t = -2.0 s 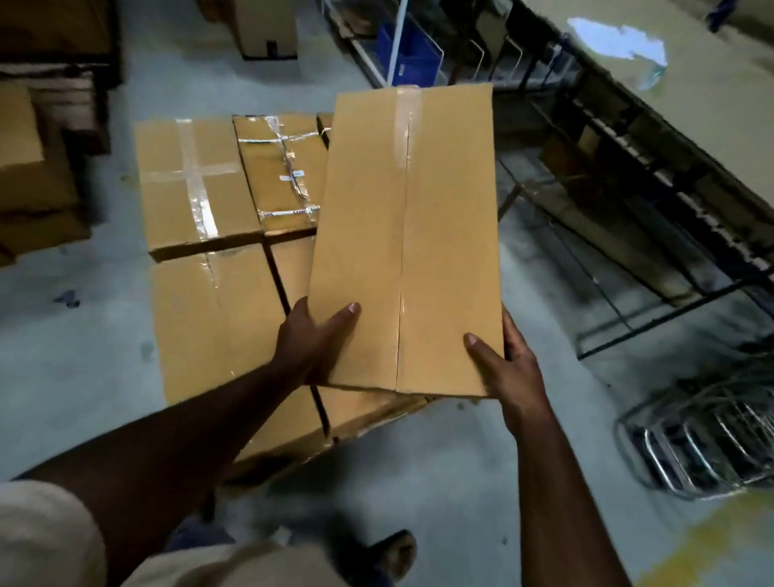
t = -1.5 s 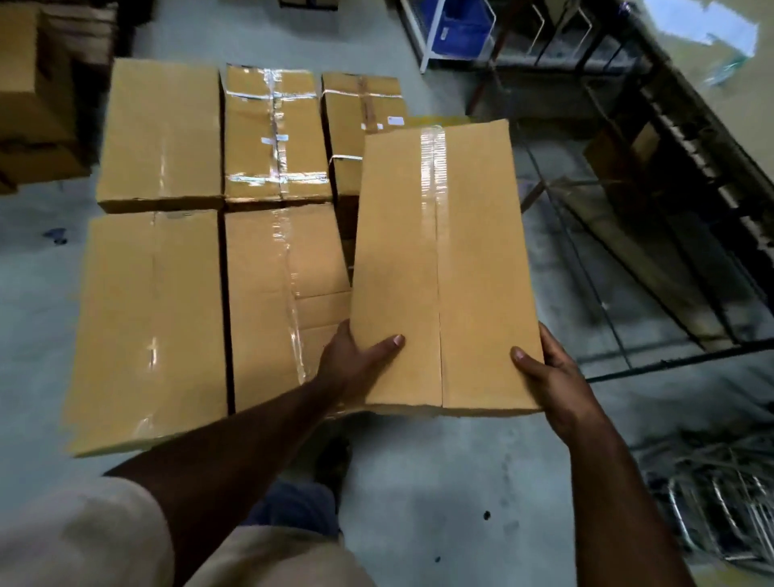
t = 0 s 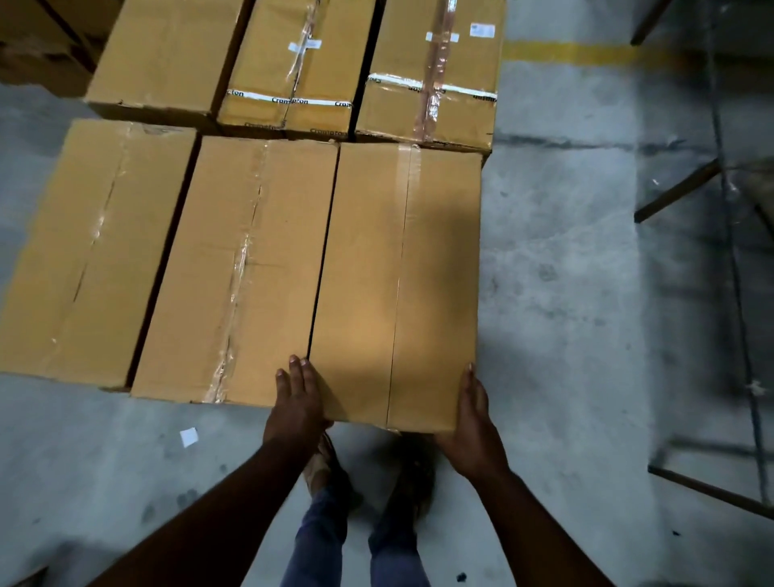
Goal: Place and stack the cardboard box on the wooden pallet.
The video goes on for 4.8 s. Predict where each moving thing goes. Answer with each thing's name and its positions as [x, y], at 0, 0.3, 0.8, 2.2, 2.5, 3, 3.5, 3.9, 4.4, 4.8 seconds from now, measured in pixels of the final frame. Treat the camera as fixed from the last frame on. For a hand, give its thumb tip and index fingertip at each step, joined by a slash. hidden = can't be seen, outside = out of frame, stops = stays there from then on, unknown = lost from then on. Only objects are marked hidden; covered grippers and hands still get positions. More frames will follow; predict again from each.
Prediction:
plain taped cardboard box: [399, 283] [400, 274] [419, 253] stops
left hand: [336, 419]/[300, 360] [323, 413]/[298, 357] [254, 391]/[252, 365] outside outside outside outside outside outside outside
right hand: [420, 430]/[473, 364] [424, 425]/[459, 365] [331, 376]/[325, 351] outside outside outside outside outside outside outside

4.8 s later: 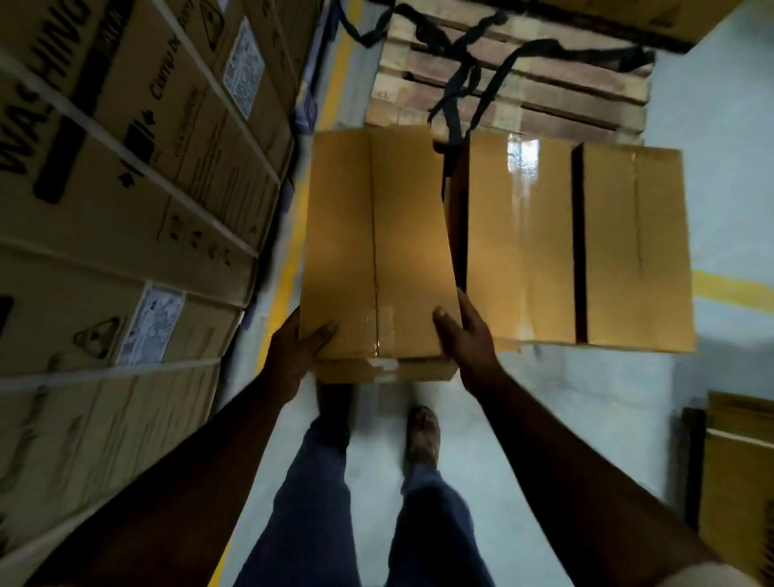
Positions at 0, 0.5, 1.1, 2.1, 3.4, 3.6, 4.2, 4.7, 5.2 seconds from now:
large taped cardboard box: [377, 248] [475, 308] outside outside outside outside outside outside outside
left hand: [336, 328]/[322, 306] outside/[368, 488] outside outside outside unknown
right hand: [434, 311]/[447, 289] outside/[705, 525] outside outside outside unknown

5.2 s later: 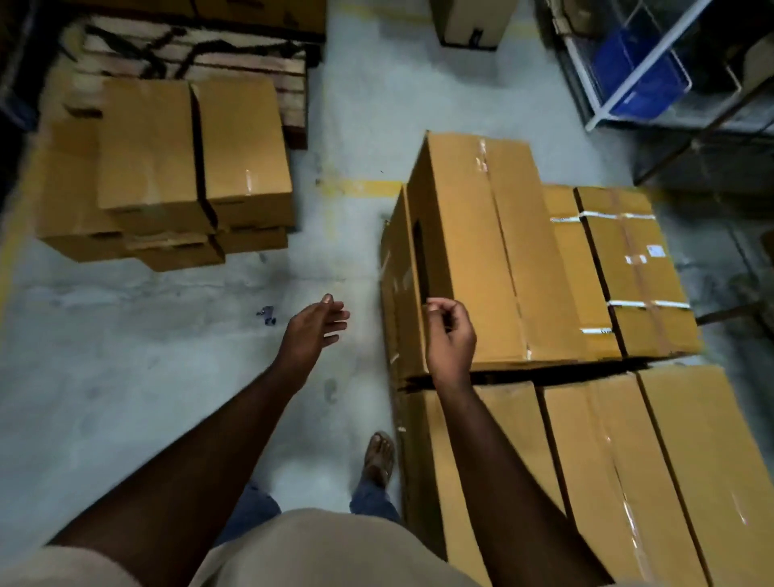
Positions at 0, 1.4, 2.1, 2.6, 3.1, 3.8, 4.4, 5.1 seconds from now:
cardboard box with shiny tape strip: [150, 151] [150, 151] [151, 150] [142, 145] [52, 49] [129, 201] [197, 441] outside
left hand: [329, 300]/[345, 310] [112, 166]/[109, 168] [127, 190]/[109, 193] [108, 177]/[100, 183] outside outside/[32, 269] outside/[53, 516] outside
right hand: [432, 309]/[429, 305] [151, 158]/[151, 149] [174, 181]/[205, 163] [152, 177]/[187, 173] [76, 102]/[117, 84] [131, 307]/[192, 263] outside outside

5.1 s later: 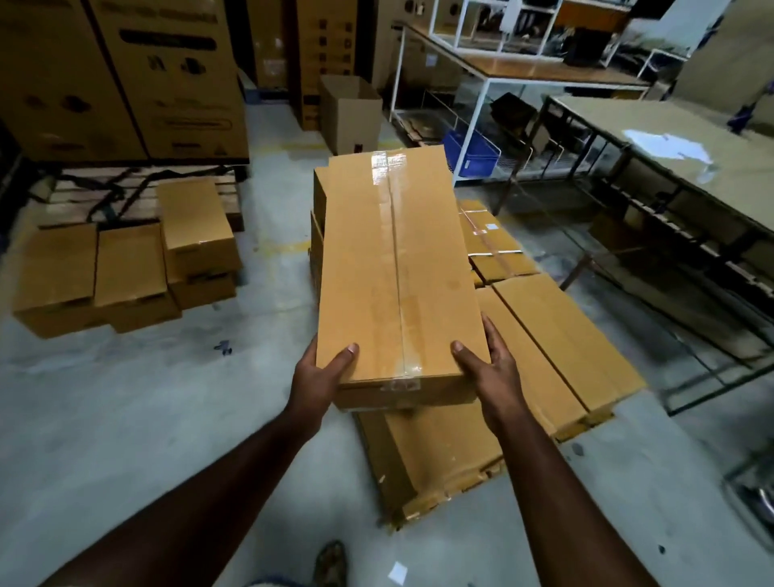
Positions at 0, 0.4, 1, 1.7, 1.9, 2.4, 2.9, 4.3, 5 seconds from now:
cardboard box with shiny tape strip: [397, 272] [479, 262] [529, 252] [463, 230] [447, 229] [434, 230] [426, 228] [448, 258] [448, 258]
left hand: [352, 345]/[333, 332] [458, 321]/[434, 313] [589, 311]/[538, 284] [503, 253]/[467, 238] [489, 250]/[453, 240] [453, 257]/[446, 238] [435, 265]/[431, 240] [385, 380]/[377, 368] [134, 421]/[135, 412]
right hand: [455, 344]/[484, 312] [547, 323]/[565, 298] [621, 281]/[620, 262] [529, 253]/[523, 231] [512, 248]/[506, 228] [494, 246]/[488, 238] [487, 255]/[487, 237] [412, 354]/[403, 350] [199, 363]/[190, 360]

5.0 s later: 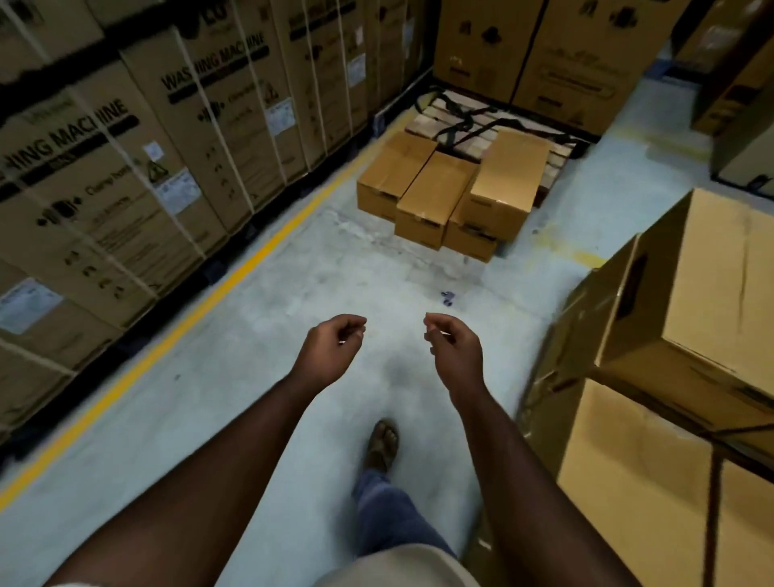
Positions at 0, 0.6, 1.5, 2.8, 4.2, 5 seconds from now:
cardboard box with taped ends: [508, 182] [508, 182] [513, 165] [539, 83] outside outside
left hand: [359, 334]/[364, 327] [395, 170]/[397, 169] [499, 169]/[477, 179] [481, 101]/[475, 108] [726, 479]/[682, 436] outside
right hand: [430, 329]/[425, 320] [440, 162]/[437, 161] [515, 189]/[526, 190] [527, 131]/[564, 133] outside outside

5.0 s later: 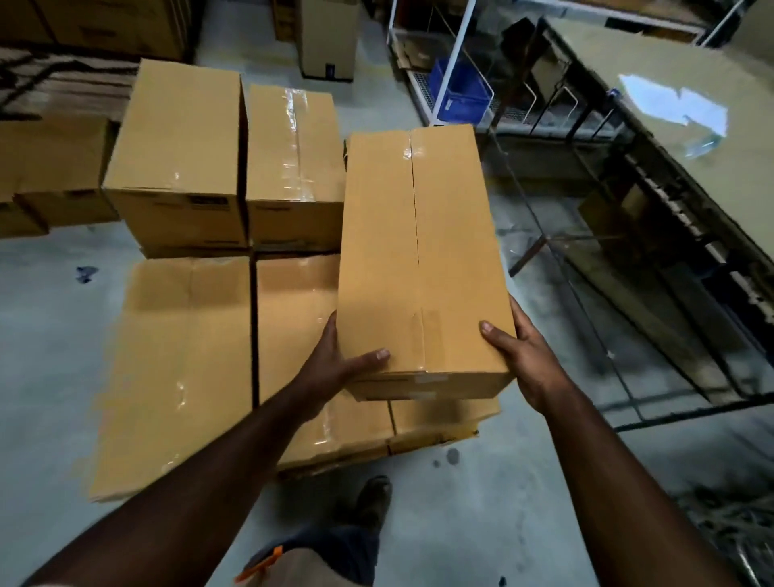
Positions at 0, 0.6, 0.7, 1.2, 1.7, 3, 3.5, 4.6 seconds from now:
cardboard box with taped ends: [418, 257] [520, 170] [504, 162] [459, 151] [445, 145] [429, 185] [429, 185] hidden
left hand: [388, 356]/[357, 307] [461, 255]/[423, 224] [447, 233]/[411, 214] [413, 195]/[379, 178] [393, 208]/[377, 190] [251, 421]/[243, 406] outside outside
right hand: [481, 323]/[492, 289] [508, 263]/[512, 218] [495, 249]/[496, 206] [457, 202]/[457, 178] [443, 198]/[444, 187] [305, 365]/[291, 360] outside outside

